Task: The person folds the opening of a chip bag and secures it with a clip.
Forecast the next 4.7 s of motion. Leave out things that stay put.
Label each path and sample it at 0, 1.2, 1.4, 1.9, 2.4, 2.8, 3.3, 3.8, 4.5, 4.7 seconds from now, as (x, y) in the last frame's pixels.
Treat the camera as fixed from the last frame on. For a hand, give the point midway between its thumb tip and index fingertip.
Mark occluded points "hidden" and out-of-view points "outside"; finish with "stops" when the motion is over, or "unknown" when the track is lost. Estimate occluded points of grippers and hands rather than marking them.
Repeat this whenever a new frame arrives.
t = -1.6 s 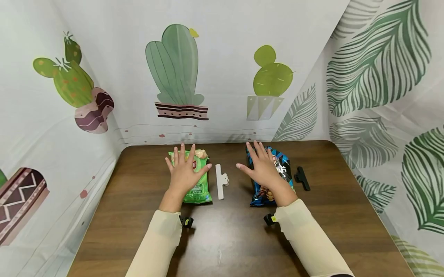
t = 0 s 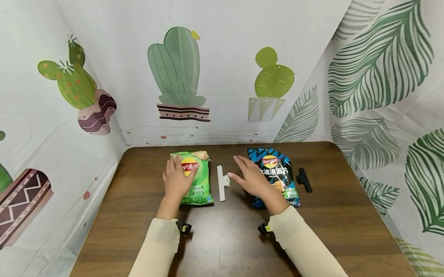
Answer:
left hand: (188, 161) (185, 166) (184, 166) (184, 167) (184, 167) (183, 167) (183, 166) (181, 166) stops
right hand: (234, 166) (219, 180) (216, 182) (212, 184) (211, 184) (209, 184) (207, 183) (209, 180) (212, 176) (213, 175)

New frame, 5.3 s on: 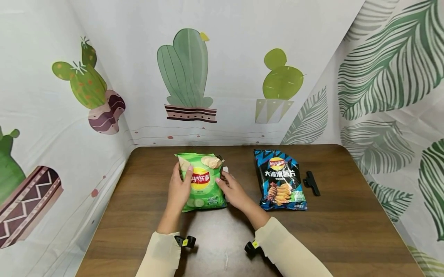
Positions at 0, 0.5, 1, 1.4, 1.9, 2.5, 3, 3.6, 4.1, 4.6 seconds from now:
left hand: (185, 164) (187, 165) (188, 165) (182, 162) (179, 156) (206, 150) (216, 154) (215, 157) stops

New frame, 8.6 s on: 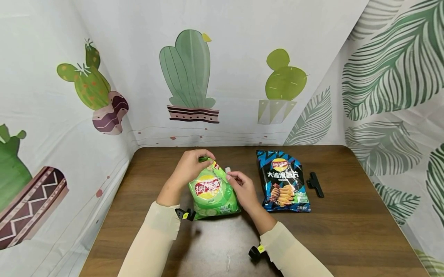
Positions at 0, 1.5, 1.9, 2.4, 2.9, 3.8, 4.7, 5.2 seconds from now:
white bag clip: (228, 174) (228, 174) (228, 174) (228, 174) (228, 174) (229, 186) (229, 186) (231, 188)
right hand: (228, 175) (224, 182) (225, 179) (230, 177) (233, 179) (236, 182) stops

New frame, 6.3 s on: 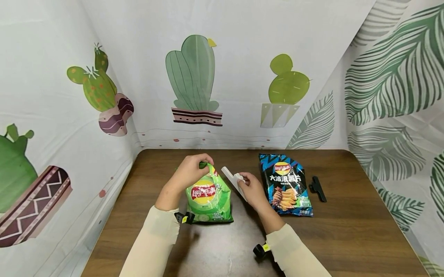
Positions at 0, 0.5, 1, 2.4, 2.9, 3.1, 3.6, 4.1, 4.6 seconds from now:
white bag clip: (234, 182) (234, 181) (234, 180) (231, 182) (230, 182) (230, 182) (228, 183) stops
right hand: (240, 178) (239, 175) (238, 175) (237, 177) (235, 177) (234, 177) (233, 177) stops

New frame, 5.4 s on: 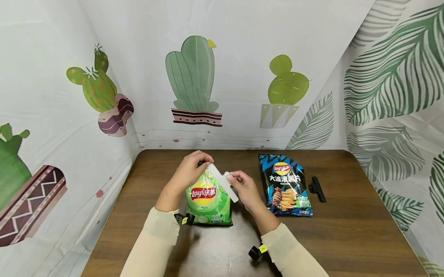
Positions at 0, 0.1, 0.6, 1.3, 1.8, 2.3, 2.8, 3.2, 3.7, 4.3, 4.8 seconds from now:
left hand: (212, 163) (213, 163) (213, 163) (207, 154) (197, 152) (191, 156) (185, 162) (187, 169) (196, 180) stops

